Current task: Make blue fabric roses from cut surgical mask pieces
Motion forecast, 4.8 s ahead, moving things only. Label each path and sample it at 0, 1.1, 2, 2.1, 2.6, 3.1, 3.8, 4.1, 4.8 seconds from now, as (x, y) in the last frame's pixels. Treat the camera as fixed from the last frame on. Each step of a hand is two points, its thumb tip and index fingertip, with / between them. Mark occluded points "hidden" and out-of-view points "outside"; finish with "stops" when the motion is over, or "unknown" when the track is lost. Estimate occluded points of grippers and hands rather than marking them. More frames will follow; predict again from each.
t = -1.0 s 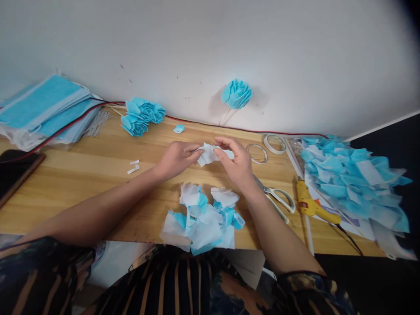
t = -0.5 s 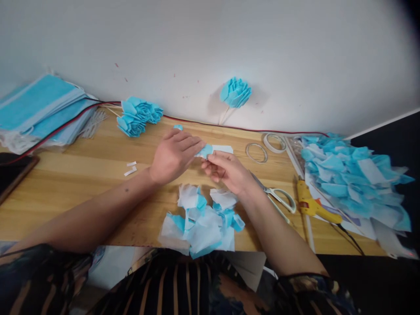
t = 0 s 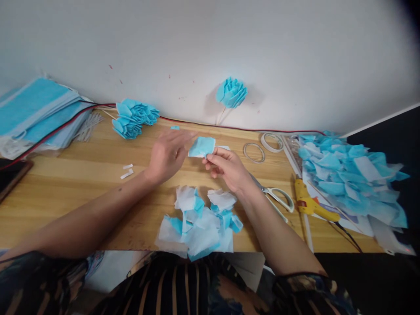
left hand: (184, 145)/(198, 135) (190, 152)/(198, 137) (199, 146)/(203, 139) (202, 152)/(204, 138) (198, 149)/(200, 139) (198, 154)/(200, 137) (201, 148)/(199, 153) (197, 146)/(194, 152) (200, 153)/(196, 161)
right hand: (205, 156)/(205, 160) (207, 152)/(206, 158) (210, 151)/(209, 153) (210, 150)/(210, 153) (208, 153)/(208, 152) (208, 153)/(208, 134) (206, 152)/(206, 138) (215, 153)/(210, 136) (206, 154)/(204, 155)

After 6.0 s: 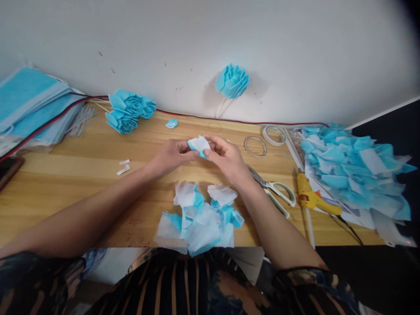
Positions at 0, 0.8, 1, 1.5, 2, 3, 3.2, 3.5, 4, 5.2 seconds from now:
small blue and white mask piece: (199, 146) (205, 156) (203, 154) (197, 155) (196, 151) stops
left hand: (201, 155)/(194, 157) (203, 159)/(196, 165) (203, 153)/(197, 158) (201, 148)/(197, 153) (201, 144)/(197, 151) (197, 139)/(192, 146) (197, 140)/(192, 146) (198, 141)/(193, 149) (199, 140)/(194, 148) (199, 144)/(200, 146)
right hand: (202, 151)/(199, 138) (203, 151)/(201, 145) (207, 147)/(206, 147) (208, 151)/(202, 150) (201, 154)/(197, 149) (206, 144)/(201, 147) (202, 148)/(199, 148) (198, 152)/(198, 152) (200, 154)/(196, 147) (204, 150)/(199, 150)

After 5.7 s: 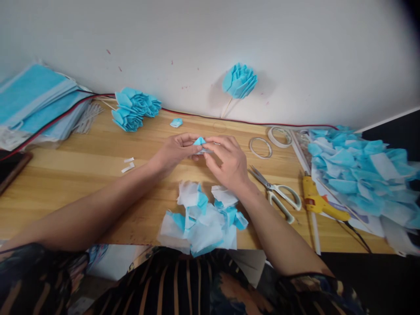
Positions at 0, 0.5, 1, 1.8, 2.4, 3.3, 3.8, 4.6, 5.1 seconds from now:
small blue and white mask piece: (200, 144) (206, 154) (201, 144) (202, 143) (198, 147) (200, 145) (198, 144) (199, 153) (202, 155)
left hand: (206, 147)/(203, 141) (206, 157)/(209, 136) (202, 147)/(202, 131) (206, 148)/(204, 137) (200, 151)/(202, 139) (203, 150)/(200, 138) (203, 148)/(202, 135) (204, 141)/(200, 152) (205, 151)/(199, 156)
right hand: (207, 152)/(201, 148) (209, 147)/(210, 141) (208, 146)/(207, 144) (203, 151)/(207, 149) (335, 153)/(324, 144) (251, 177)/(248, 163) (200, 148)/(200, 133) (205, 155)/(202, 133) (206, 155)/(201, 134)

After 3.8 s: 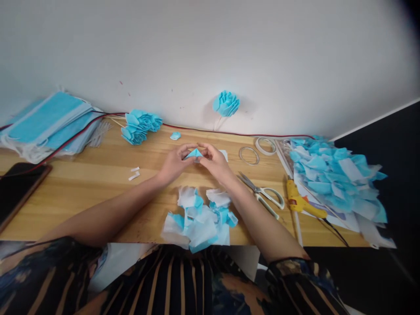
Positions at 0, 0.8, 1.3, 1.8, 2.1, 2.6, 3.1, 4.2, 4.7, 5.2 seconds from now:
small blue and white mask piece: (195, 154) (196, 162) (198, 164) (197, 161) (199, 161) (199, 162) (197, 157) stops
yellow hot glue gun: (299, 200) (299, 200) (299, 200) (299, 200) (299, 200) (299, 200) (299, 200) (294, 197) (296, 198) (314, 182)
left hand: (199, 157)/(198, 147) (199, 152)/(197, 161) (200, 160)/(195, 165) (200, 158)/(194, 161) (200, 156)/(195, 161) (200, 158)/(194, 162) (197, 152)/(190, 158) stops
right hand: (197, 157)/(196, 145) (201, 163)/(198, 145) (202, 163)/(197, 146) (200, 162)/(197, 146) (199, 163)/(197, 146) (200, 163)/(196, 147) (201, 158)/(198, 144) (313, 219)/(307, 200) (307, 209)/(300, 192) (312, 192)/(319, 194)

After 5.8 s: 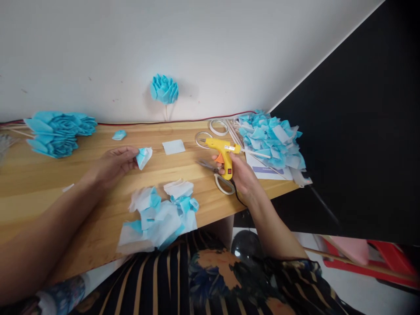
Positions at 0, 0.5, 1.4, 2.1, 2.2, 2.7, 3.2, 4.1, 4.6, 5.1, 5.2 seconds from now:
yellow hot glue gun: (224, 151) (213, 148) (218, 142) (196, 139) (187, 137) (171, 154) (167, 154) (166, 158) (171, 152) stops
left hand: (142, 151)/(139, 155) (141, 152)/(139, 156) (142, 152)/(139, 155) (135, 144)/(134, 150) (135, 144)/(135, 149) (136, 145)/(140, 149) (134, 146)/(140, 151) (137, 146)/(141, 150) stops
right hand: (229, 151)/(219, 156) (223, 147)/(207, 151) (212, 159)/(216, 141) (206, 134)/(193, 143) (200, 135)/(184, 146) (179, 152)/(174, 163) (173, 155)/(171, 169) (167, 169)/(163, 155) (173, 155)/(173, 168) (172, 156)/(175, 169) (172, 158)/(171, 168)

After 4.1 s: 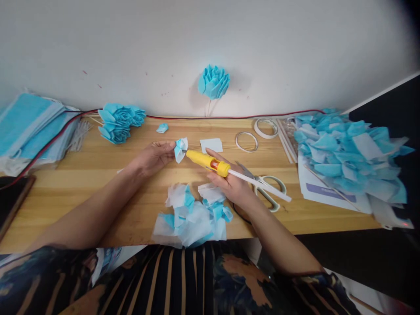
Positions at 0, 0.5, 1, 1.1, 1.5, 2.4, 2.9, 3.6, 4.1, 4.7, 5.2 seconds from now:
yellow hot glue gun: (207, 161) (215, 157) (214, 157) (214, 157) (218, 155) (289, 164) (277, 165) (278, 170) stops
left hand: (178, 142)/(181, 147) (178, 142)/(182, 144) (179, 144)/(181, 149) (180, 145)/(181, 149) (177, 141)/(177, 144) (178, 142)/(178, 147) (178, 142)/(178, 146) (177, 139)/(177, 146) (177, 140)/(179, 145) (184, 146)/(181, 156) (184, 146)/(182, 154)
right hand: (206, 172)/(202, 155) (216, 160)/(211, 172) (214, 161)/(214, 173) (213, 162)/(209, 171) (216, 163)/(210, 155) (292, 174)/(290, 149) (288, 176)/(279, 156) (190, 156)/(174, 151) (199, 159)/(181, 153) (186, 149)/(186, 132) (188, 152)/(188, 134)

